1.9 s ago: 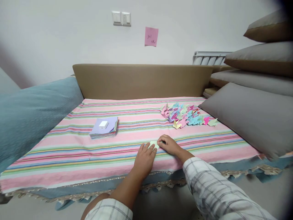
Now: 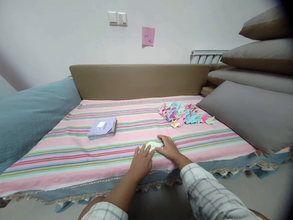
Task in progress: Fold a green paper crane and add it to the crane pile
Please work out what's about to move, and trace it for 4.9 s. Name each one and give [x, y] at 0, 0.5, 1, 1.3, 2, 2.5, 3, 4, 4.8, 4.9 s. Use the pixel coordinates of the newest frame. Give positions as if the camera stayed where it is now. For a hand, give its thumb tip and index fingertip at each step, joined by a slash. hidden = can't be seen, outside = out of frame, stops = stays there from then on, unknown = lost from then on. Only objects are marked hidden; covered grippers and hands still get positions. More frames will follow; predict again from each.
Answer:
right hand: [157, 148]/[157, 137] [164, 145]/[163, 144] [163, 145]/[162, 147] [163, 144]/[162, 144] [159, 148]/[154, 144] [154, 157]/[150, 150] [154, 156]/[151, 151] [152, 158]/[149, 149] [159, 155]/[156, 148] [160, 154]/[157, 148]

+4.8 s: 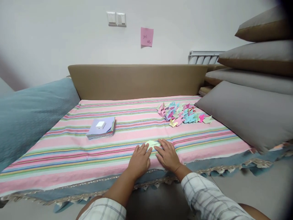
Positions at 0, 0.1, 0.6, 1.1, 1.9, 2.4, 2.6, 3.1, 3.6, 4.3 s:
left hand: [148, 159]/[153, 149] [148, 159]/[153, 149] [148, 159]/[153, 149] [149, 159]/[153, 148] [148, 160]/[153, 149] [148, 159]/[153, 148] [148, 159]/[153, 148] [148, 159]/[153, 148] [150, 155]/[151, 148] [151, 148]/[149, 150]
right hand: [157, 154]/[155, 147] [158, 153]/[156, 147] [157, 152]/[156, 142] [150, 153]/[149, 143] [162, 145]/[157, 144] [163, 144]/[162, 144] [163, 143]/[162, 145] [163, 142]/[161, 141] [155, 149]/[153, 148] [155, 147]/[154, 149]

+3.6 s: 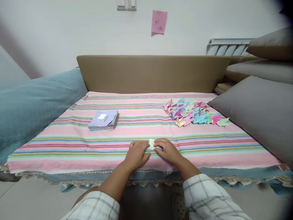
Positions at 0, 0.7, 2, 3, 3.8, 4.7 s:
left hand: [149, 154]/[151, 147] [150, 147]/[149, 149] [148, 147]/[154, 146] [150, 155]/[155, 151] [150, 155]/[155, 148] [148, 151]/[151, 151]

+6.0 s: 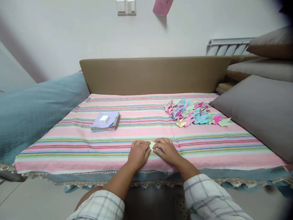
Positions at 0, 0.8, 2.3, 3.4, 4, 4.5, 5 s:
right hand: [154, 150]/[153, 150] [153, 150]/[153, 149] [153, 149]/[152, 148] [155, 145]/[154, 145] [154, 143]/[152, 142] stops

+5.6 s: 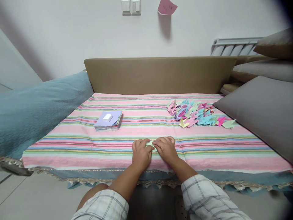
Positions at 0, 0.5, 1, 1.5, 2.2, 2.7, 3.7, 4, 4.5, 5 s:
left hand: [150, 150]/[155, 150] [150, 149]/[155, 149] [150, 148]/[154, 148] [153, 148]/[155, 143] [154, 147]/[155, 147] [155, 147]/[156, 147] [155, 148]/[155, 148] [152, 148]/[153, 148] [150, 148]/[153, 151] [148, 149]/[151, 148]
right hand: [155, 144]/[152, 144] [157, 144]/[155, 144] [157, 144]/[155, 144] [157, 145]/[155, 145] [163, 145]/[160, 145] [164, 145]/[161, 144] [157, 149]/[155, 147] [157, 149]/[157, 149] [157, 149]/[156, 151] [159, 151]/[155, 150]

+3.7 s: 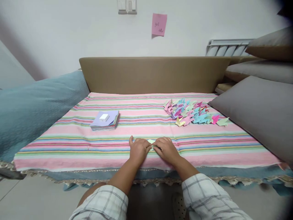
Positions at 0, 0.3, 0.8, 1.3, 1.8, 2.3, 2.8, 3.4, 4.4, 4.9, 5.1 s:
left hand: [152, 146]/[152, 147] [149, 147]/[150, 147] [147, 147]/[150, 150] [145, 148]/[147, 147] [143, 147]/[143, 149] [135, 147]/[135, 146] [137, 146]/[141, 146] [148, 158]/[155, 148] [149, 157]/[155, 149] [149, 147]/[150, 149] [150, 146]/[151, 147]
right hand: [154, 148]/[152, 146] [153, 147]/[153, 148] [154, 148]/[153, 150] [156, 149]/[152, 149] [157, 151]/[152, 149] [159, 153]/[152, 148] [159, 152]/[152, 149] [164, 144]/[161, 143] [159, 153]/[153, 148] [156, 151]/[154, 147] [155, 147]/[154, 145]

